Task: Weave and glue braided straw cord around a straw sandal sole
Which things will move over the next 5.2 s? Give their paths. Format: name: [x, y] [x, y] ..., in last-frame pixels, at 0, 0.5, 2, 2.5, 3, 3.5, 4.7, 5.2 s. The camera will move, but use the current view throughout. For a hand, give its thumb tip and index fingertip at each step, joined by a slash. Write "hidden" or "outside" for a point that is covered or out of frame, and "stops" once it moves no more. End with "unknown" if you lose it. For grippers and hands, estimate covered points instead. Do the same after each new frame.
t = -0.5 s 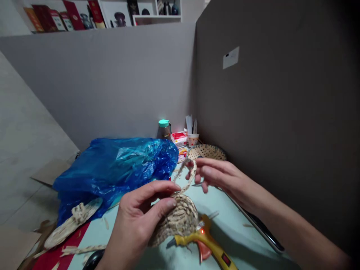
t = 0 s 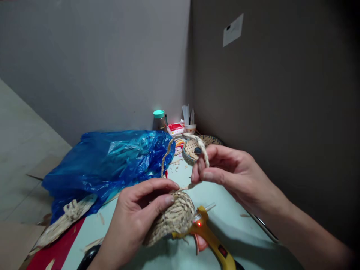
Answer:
woven straw sandal sole with braided cord tail: [174, 216] [176, 209] [170, 204] [169, 202] [167, 201] [166, 203] [175, 209] [175, 212]
left hand: [173, 194]/[178, 190] [175, 189]/[180, 187] [170, 182]/[170, 177] [170, 179]/[168, 175] [168, 179]/[165, 173] [167, 179]/[164, 172] [176, 180]/[171, 168] [178, 185]/[173, 177]
right hand: [199, 171]/[203, 174] [205, 191]/[210, 192] [197, 198]/[203, 198] [192, 201]/[197, 201] [188, 196]/[191, 198] [187, 196]/[189, 197] [187, 190]/[189, 192] [187, 192]/[190, 193]

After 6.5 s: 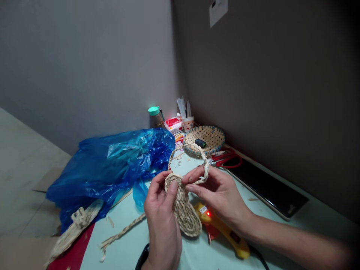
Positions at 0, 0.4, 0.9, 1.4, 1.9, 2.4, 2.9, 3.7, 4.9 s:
woven straw sandal sole with braided cord tail: [184, 207] [196, 199] [203, 190] [205, 197] [208, 192] [206, 203] stops
left hand: [179, 177]/[169, 174] [184, 178]/[174, 169] [178, 172]/[181, 178] [187, 178]/[186, 184] [165, 167]/[161, 169] [172, 174]/[174, 188] [170, 171]/[171, 185] [167, 171]/[166, 190] [157, 166]/[161, 179]
right hand: [184, 185]/[187, 182] [188, 178]/[194, 172] [196, 169]/[202, 162] [196, 174]/[201, 167] [198, 168]/[203, 162] [195, 179]/[200, 170] stops

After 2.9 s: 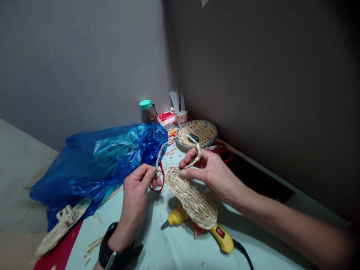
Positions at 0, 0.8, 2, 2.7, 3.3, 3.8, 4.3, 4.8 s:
left hand: [157, 167]/[157, 182] [154, 167]/[151, 187] [142, 162]/[146, 176] unknown
right hand: [181, 173]/[187, 164] [181, 173]/[187, 163] [178, 173]/[186, 164] [178, 174]/[185, 165] [179, 178]/[185, 167] stops

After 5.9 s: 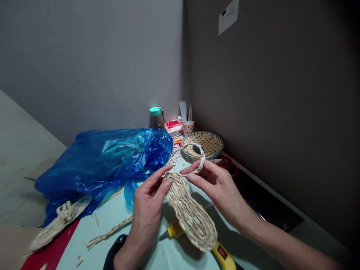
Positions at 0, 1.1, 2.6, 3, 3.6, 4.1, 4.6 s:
woven straw sandal sole with braided cord tail: [190, 212] [180, 191] [193, 165] [192, 168] [179, 189] [154, 241] outside
left hand: [173, 177]/[170, 166] [162, 178]/[158, 179] [177, 170]/[177, 173] [177, 179]/[171, 196] outside outside outside
right hand: [187, 173]/[186, 174] [186, 168]/[186, 166] [202, 156]/[202, 150] [201, 158]/[203, 150] [191, 169]/[186, 160] [165, 216]/[164, 193] [138, 245]/[137, 227]

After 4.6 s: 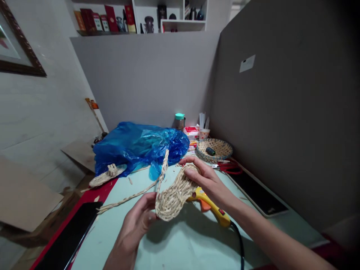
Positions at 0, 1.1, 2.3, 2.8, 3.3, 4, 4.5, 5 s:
woven straw sandal sole with braided cord tail: [177, 193] [150, 193] [152, 191] [155, 183] [157, 181] [146, 169] [148, 164] [175, 171]
yellow hot glue gun: [206, 200] [216, 178] [216, 175] stops
short red cord: [183, 168] [183, 168] [183, 168] [190, 166] [194, 163] stops
left hand: [157, 204]/[163, 194] [142, 203]/[143, 193] [143, 198]/[140, 193] [148, 189]/[141, 182] [150, 183]/[144, 184] [139, 177]/[136, 170] [142, 171]/[138, 167] [168, 171]/[163, 169]
right hand: [183, 168]/[180, 166] [219, 187]/[220, 181] outside/[162, 247] [173, 191]/[172, 175] [171, 193]/[167, 178] [148, 260]/[141, 237] outside/[129, 256] [207, 197]/[206, 195]

